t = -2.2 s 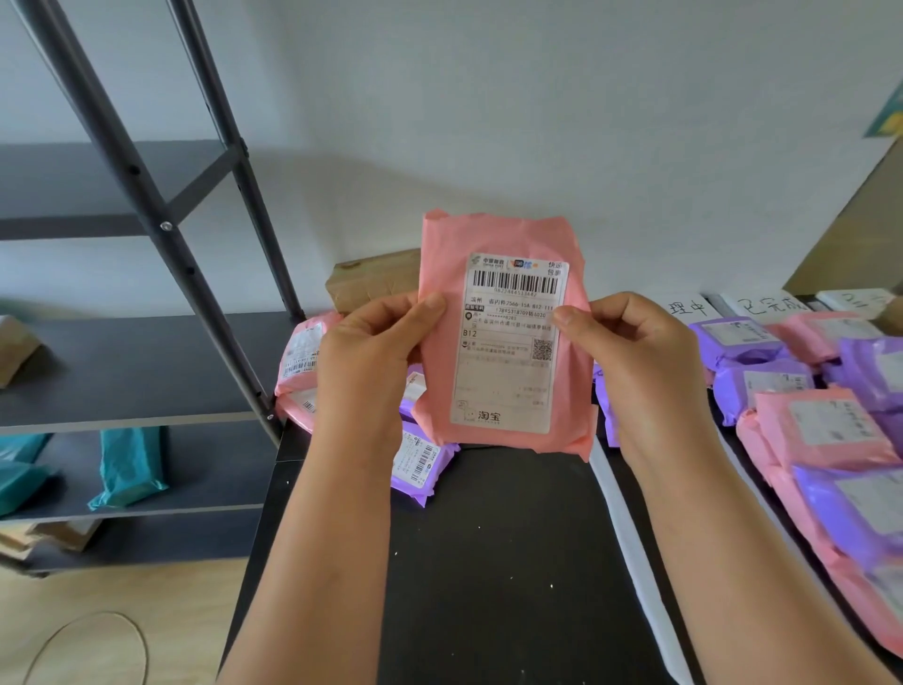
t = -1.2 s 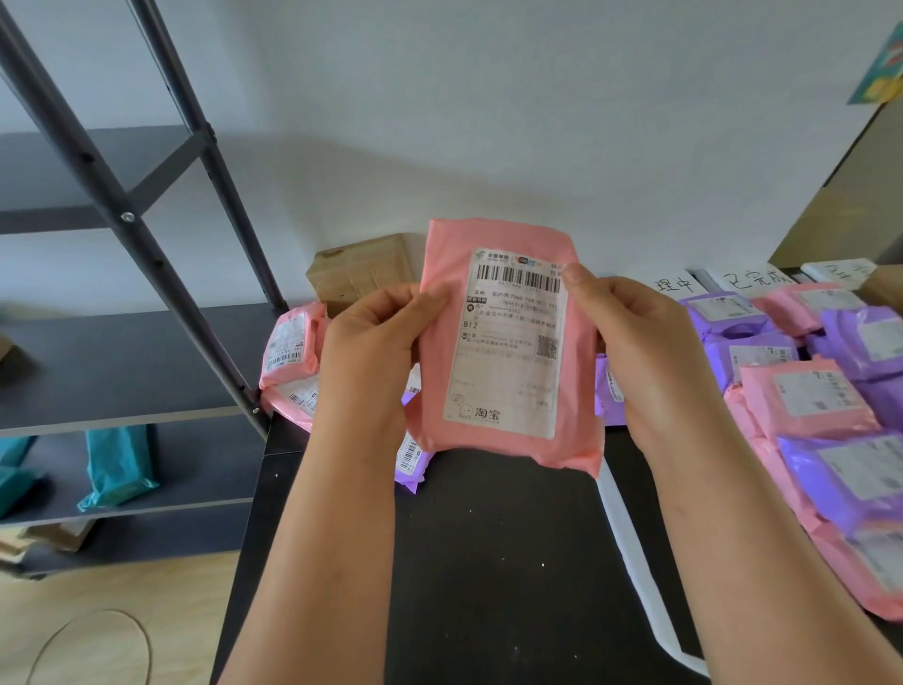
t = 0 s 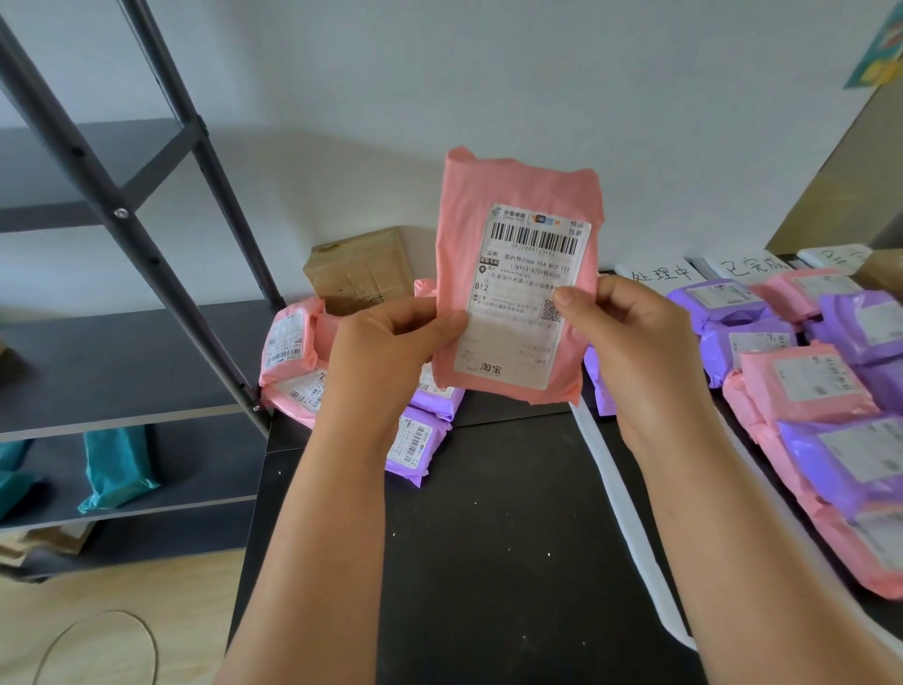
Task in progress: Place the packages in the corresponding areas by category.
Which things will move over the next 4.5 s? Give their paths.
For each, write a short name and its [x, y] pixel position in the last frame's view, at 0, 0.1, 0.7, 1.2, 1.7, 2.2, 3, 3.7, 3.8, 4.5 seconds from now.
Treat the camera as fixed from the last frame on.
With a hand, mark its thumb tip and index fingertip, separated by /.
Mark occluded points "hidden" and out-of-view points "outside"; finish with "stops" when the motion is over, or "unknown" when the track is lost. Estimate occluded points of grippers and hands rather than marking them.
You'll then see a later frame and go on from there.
pink mailer package with white label: [515, 280] [516, 279] [555, 345] [632, 418] [775, 432] [697, 457] [638, 440] [648, 435] [653, 433] [677, 434]
left hand: [460, 312]/[461, 298] [459, 313]/[462, 297] [487, 347]/[502, 344] [584, 387]/[598, 378] [752, 436]/[720, 392] [691, 454]/[686, 452] [643, 430]/[636, 427] [667, 439]/[644, 414] [662, 442]/[635, 410] [468, 456]/[447, 426]
right hand: [563, 291]/[556, 301] [562, 295]/[555, 300] [614, 321]/[635, 284] [754, 431]/[753, 431] outside [863, 462]/[841, 469] [714, 434]/[708, 418] [720, 432]/[718, 406] [714, 429]/[710, 398] [541, 438]/[546, 394]

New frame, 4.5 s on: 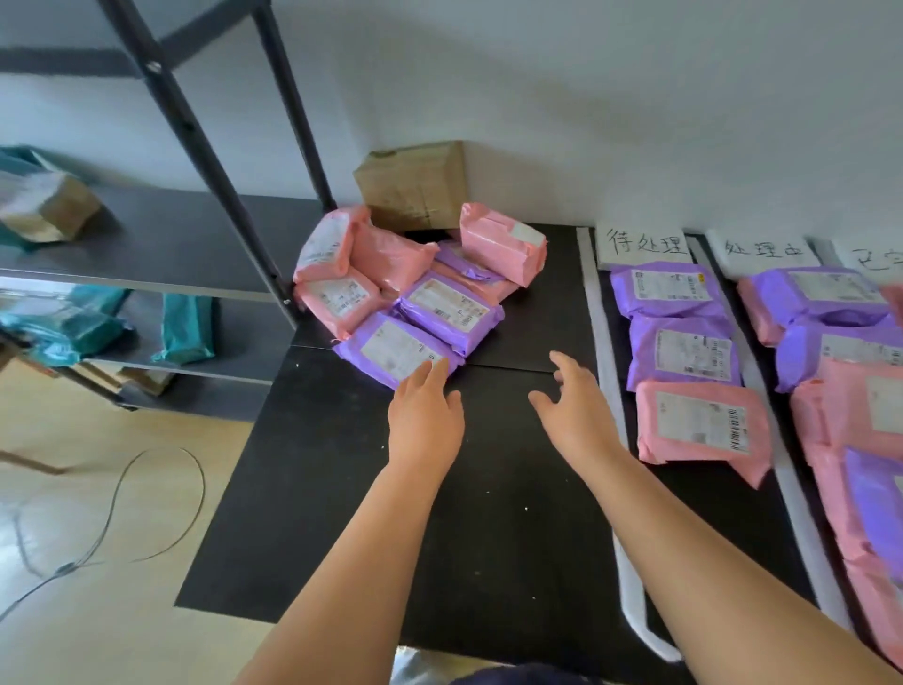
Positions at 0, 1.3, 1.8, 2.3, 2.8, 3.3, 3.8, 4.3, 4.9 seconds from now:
purple mailer package with white label: [397, 352] [398, 363] [397, 365] [434, 352] [447, 339] [445, 319] [488, 293] [501, 287] [504, 321]
left hand: [450, 388]/[439, 354] [368, 385]/[378, 356] [368, 389]/[381, 367] [392, 340]/[397, 330] [397, 302]/[411, 301] [388, 282]/[393, 293] [420, 195]/[426, 207] [430, 188]/[445, 202] [432, 150]/[453, 194]
right hand: [534, 390]/[555, 346] [427, 373]/[428, 387] [430, 377]/[431, 385] [463, 333]/[461, 338] [494, 308]/[510, 275] [477, 306]/[481, 314] [552, 256]/[540, 274] [613, 178]/[597, 222] [627, 192]/[599, 225]

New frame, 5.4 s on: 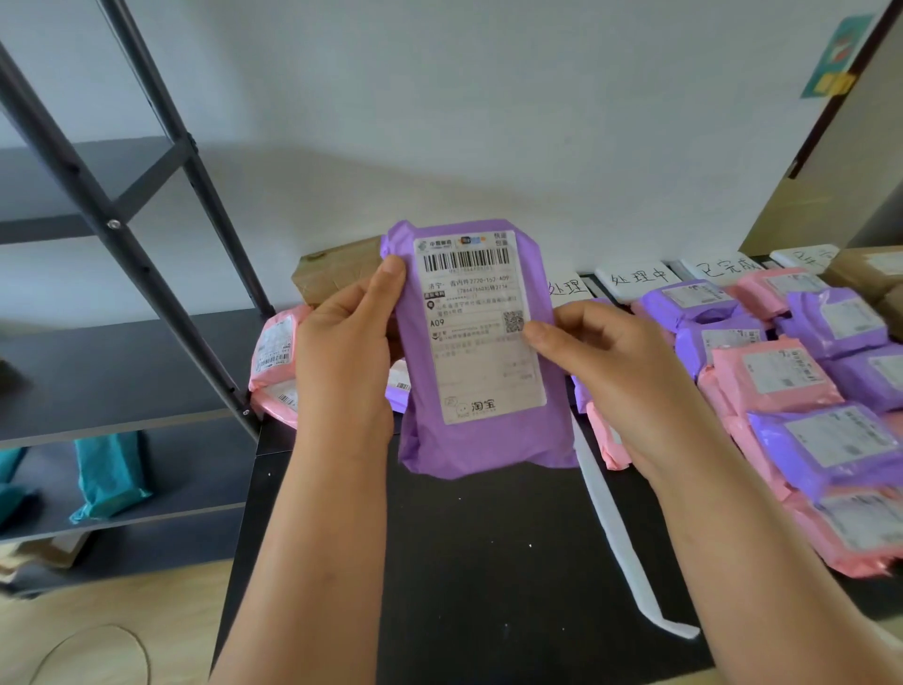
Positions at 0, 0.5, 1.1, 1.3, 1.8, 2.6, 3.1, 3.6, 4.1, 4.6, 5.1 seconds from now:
purple mailer package with white label: [480, 346] [510, 328] [508, 320] [513, 329] [515, 322] [498, 315] [495, 332] [525, 406] [642, 492] [808, 490] [729, 486]
left hand: [402, 266]/[424, 283] [462, 284]/[457, 302] [474, 299]/[455, 316] [477, 296]/[457, 317] [472, 304]/[462, 317] [440, 278]/[438, 280] [431, 285]/[435, 293] [513, 362]/[521, 362] [651, 428]/[650, 432] [758, 476]/[722, 437] [695, 479]/[686, 477]
right hand: [524, 325]/[527, 340] [567, 304]/[568, 317] [566, 295]/[569, 300] [568, 295]/[570, 299] [574, 291]/[576, 305] [561, 322]/[555, 327] [557, 329]/[554, 336] [576, 374]/[578, 347] [699, 479]/[705, 460] outside [824, 477]/[833, 479]

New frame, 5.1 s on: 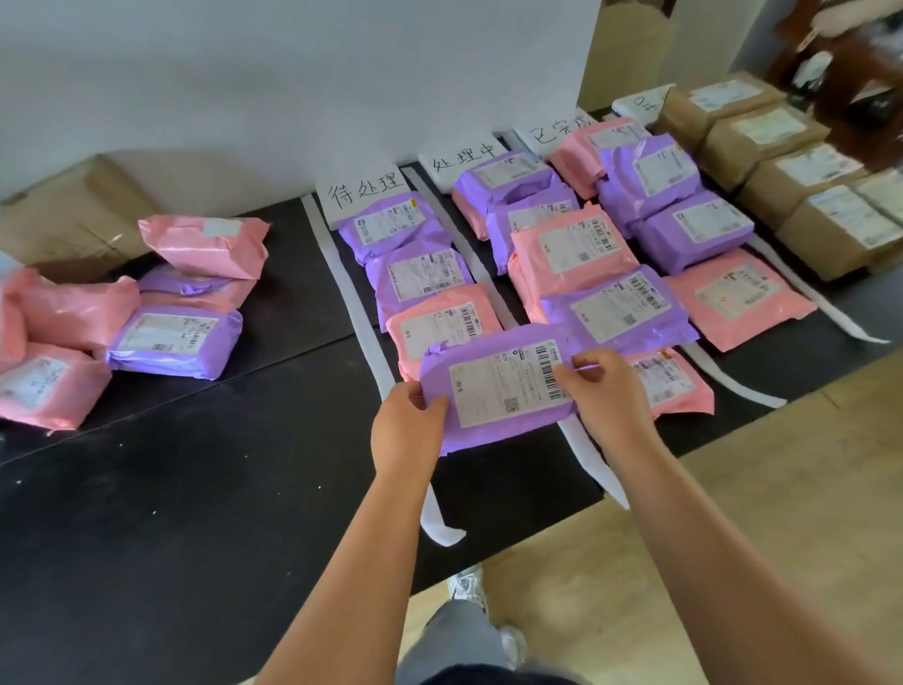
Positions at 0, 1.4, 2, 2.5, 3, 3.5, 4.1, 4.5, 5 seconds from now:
purple mailer package with white label: [499, 384] [479, 388] stops
small purple mailer package with white label: [174, 340] [174, 340] [174, 340] [174, 340] [174, 340] [183, 340] [211, 426] [228, 456] [202, 453]
left hand: [438, 394]/[429, 393] [431, 399]/[414, 379] [290, 429]/[268, 403] [84, 470]/[78, 436] [102, 410]/[104, 385] [119, 397]/[119, 374] [138, 422]/[150, 397] [169, 462]/[159, 449] [138, 456]/[147, 455]
right hand: [557, 363]/[568, 363] [531, 351]/[522, 344] [384, 352]/[374, 339] [198, 403]/[203, 381] [198, 369]/[215, 354] [200, 357]/[216, 359] [251, 392]/[244, 405] [239, 428]/[254, 426] [199, 436]/[212, 439]

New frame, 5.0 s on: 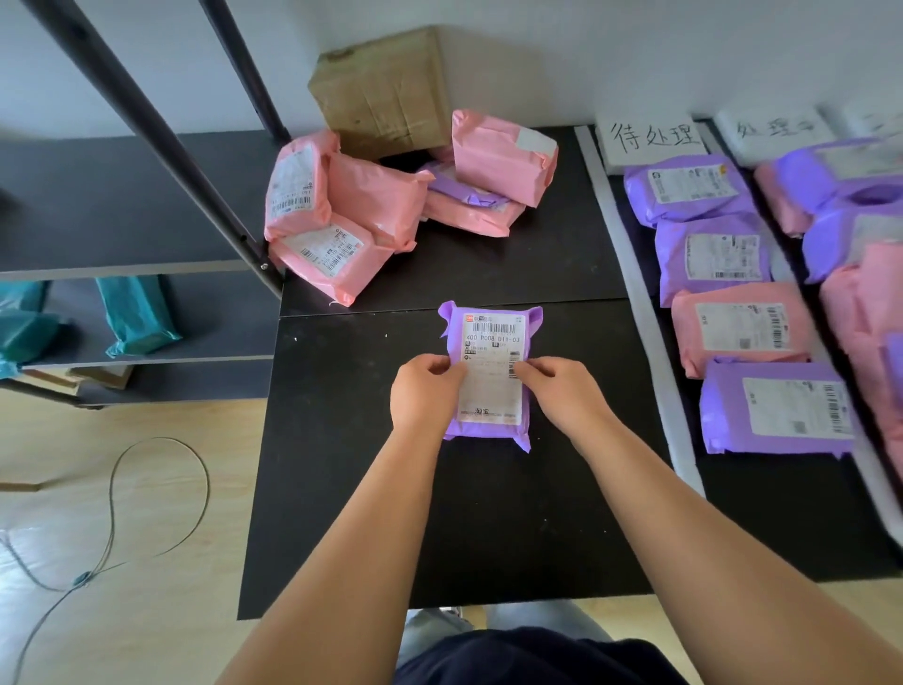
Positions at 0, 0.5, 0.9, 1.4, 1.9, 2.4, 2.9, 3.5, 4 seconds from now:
small purple mailer package with white label: [488, 373] [480, 270] [482, 247] [558, 229] [620, 151] [690, 142] [691, 162] [703, 182] [718, 208]
left hand: [458, 361]/[456, 360] [426, 242]/[425, 257] [395, 192]/[397, 231] [494, 148]/[471, 167] [567, 121]/[553, 137] [632, 147]/[602, 155] [624, 143]/[613, 118] outside outside
right hand: [519, 360]/[515, 365] [529, 256]/[525, 271] [540, 204]/[538, 249] [646, 139]/[708, 243] [744, 149]/[754, 143] outside outside/[895, 135] outside outside

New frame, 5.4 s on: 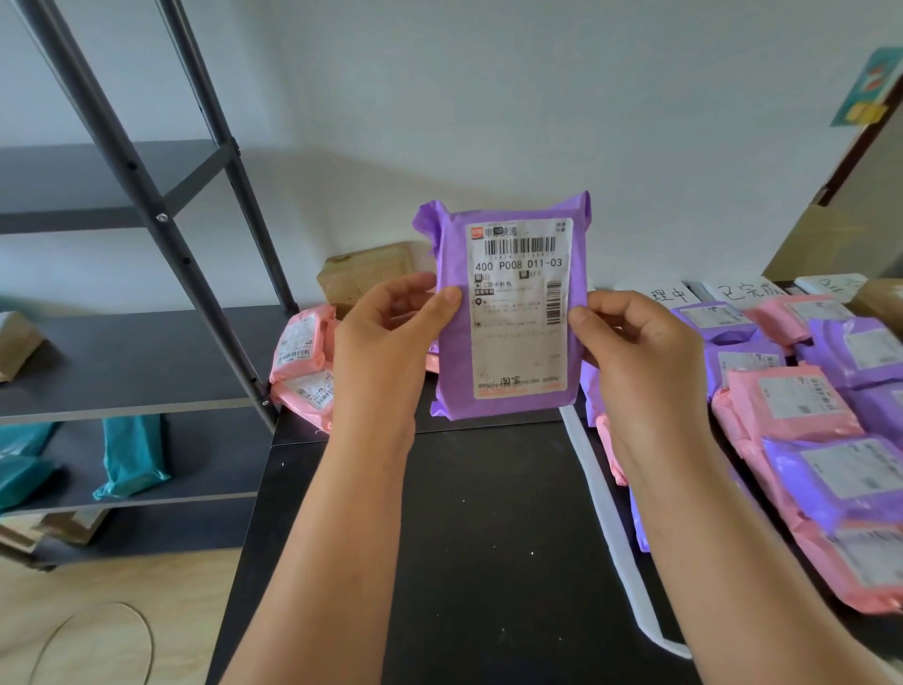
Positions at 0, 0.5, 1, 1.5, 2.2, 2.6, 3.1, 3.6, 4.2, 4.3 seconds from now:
small purple mailer package with white label: [508, 308] [511, 311] [589, 411] [883, 565] outside outside outside outside outside outside
left hand: [454, 290]/[443, 277] [454, 310]/[445, 294] [541, 372]/[548, 368] [842, 488]/[843, 472] outside outside outside outside outside outside
right hand: [577, 310]/[572, 311] [576, 326]/[567, 326] [686, 392]/[697, 359] outside outside outside outside outside outside outside

